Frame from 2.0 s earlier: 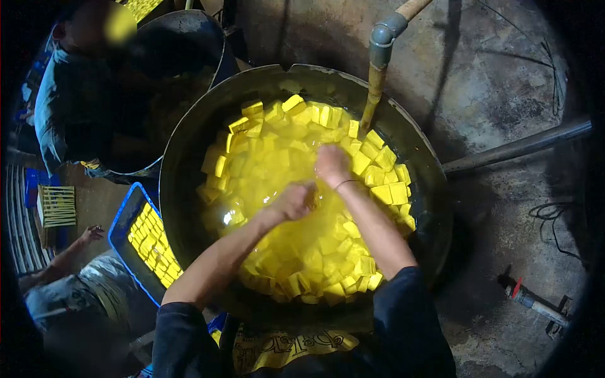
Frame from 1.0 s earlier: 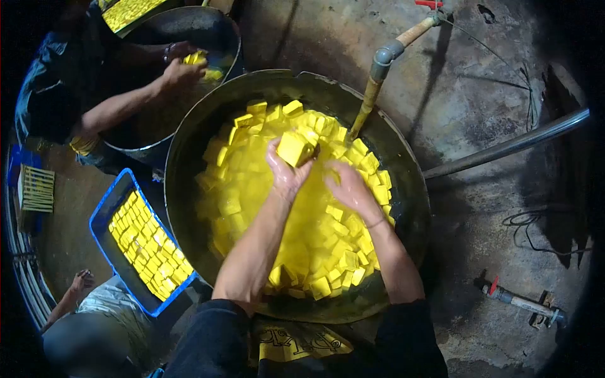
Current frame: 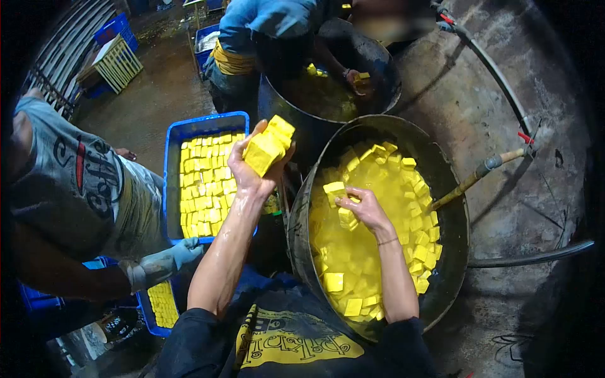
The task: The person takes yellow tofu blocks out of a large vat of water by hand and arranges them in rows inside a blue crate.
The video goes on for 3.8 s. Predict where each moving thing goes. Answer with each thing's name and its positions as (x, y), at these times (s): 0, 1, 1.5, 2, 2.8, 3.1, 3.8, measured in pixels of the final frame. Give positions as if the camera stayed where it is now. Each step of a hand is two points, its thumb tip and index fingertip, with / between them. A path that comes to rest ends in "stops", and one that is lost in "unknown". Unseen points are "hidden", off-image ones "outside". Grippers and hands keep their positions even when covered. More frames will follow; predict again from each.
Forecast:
stack of yellow tofu blocks: (267, 147) (212, 206) (229, 225) hidden hidden hidden hidden
stack of yellow tofu blocks: hidden hidden hidden hidden hidden (425, 210) (412, 209)
left hand: (247, 139)/(268, 123) (198, 189)/(221, 189) (228, 214)/(228, 218) (351, 228)/(357, 222) (368, 240)/(367, 236) (367, 244)/(371, 237) (405, 197)/(412, 202)
right hand: (336, 203)/(337, 198) (202, 207)/(209, 201) (221, 220)/(232, 215) (378, 260)/(386, 250) (417, 216)/(417, 208) (424, 216)/(426, 209) (415, 210)/(416, 208)

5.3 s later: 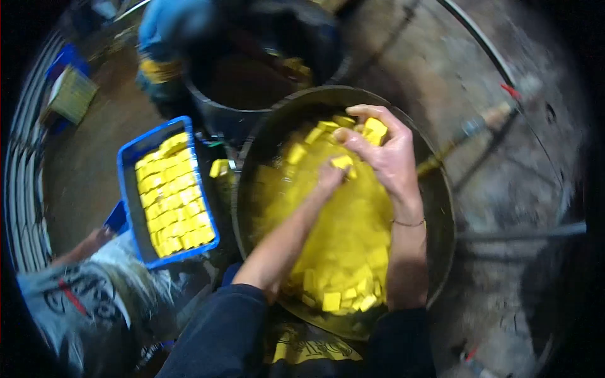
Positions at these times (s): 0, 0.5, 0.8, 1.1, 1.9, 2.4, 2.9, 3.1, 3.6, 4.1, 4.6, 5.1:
stack of yellow tofu blocks: (343, 165) (364, 192) (375, 207) (376, 188) (268, 103) (179, 162) (163, 205) (156, 215) (150, 237) hidden hidden hidden
yellow tofu block: hidden hidden hidden hidden hidden (288, 175) (167, 215) hidden hidden hidden hidden hidden
left hand: (349, 164)/(347, 157) (376, 225)/(377, 212) (380, 212)/(378, 201) (369, 172)/(376, 175) (235, 89)/(257, 76) (153, 157)/(165, 141) (155, 192)/(165, 178) (151, 205)/(161, 194) (129, 217)/(140, 216) (171, 225)/(168, 219) (308, 230)/(303, 229) (349, 206)/(345, 202)
right hand: (342, 142)/(346, 120) (389, 195)/(395, 195) (387, 191)/(390, 191) (387, 194)/(384, 190) (298, 151)/(300, 143) (279, 176)/(282, 167) (155, 212)/(158, 195) (142, 226)/(141, 186) (151, 235)/(161, 229) (155, 247)/(159, 230) (339, 263)/(336, 251) (387, 212)/(380, 213)

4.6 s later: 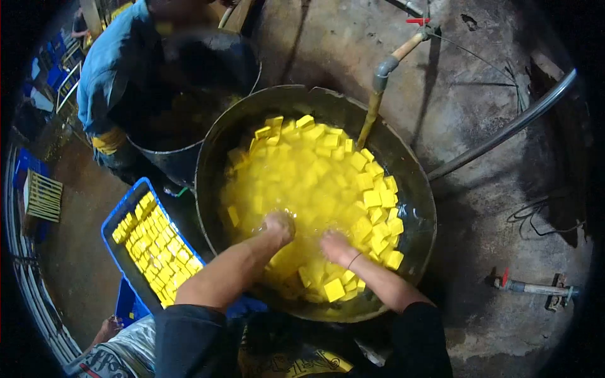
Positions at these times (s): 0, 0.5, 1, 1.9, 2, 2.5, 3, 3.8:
stack of yellow tofu blocks: hidden hidden (350, 167) (309, 161) (310, 158) (230, 119) (170, 160) (138, 265)
left hand: (283, 231)/(279, 231) (311, 193)/(306, 191) (325, 185)/(319, 182) (293, 150)/(302, 144) (293, 152)/(303, 145) (210, 122)/(225, 102) (146, 169)/(156, 143) (134, 259)/(137, 247)
right hand: (329, 250)/(321, 240) (348, 183)/(342, 187) (349, 164)/(345, 163) (310, 159)/(313, 152) (305, 153)/(311, 142) (280, 152)/(276, 145) (260, 206)/(264, 199) (129, 279)/(128, 257)

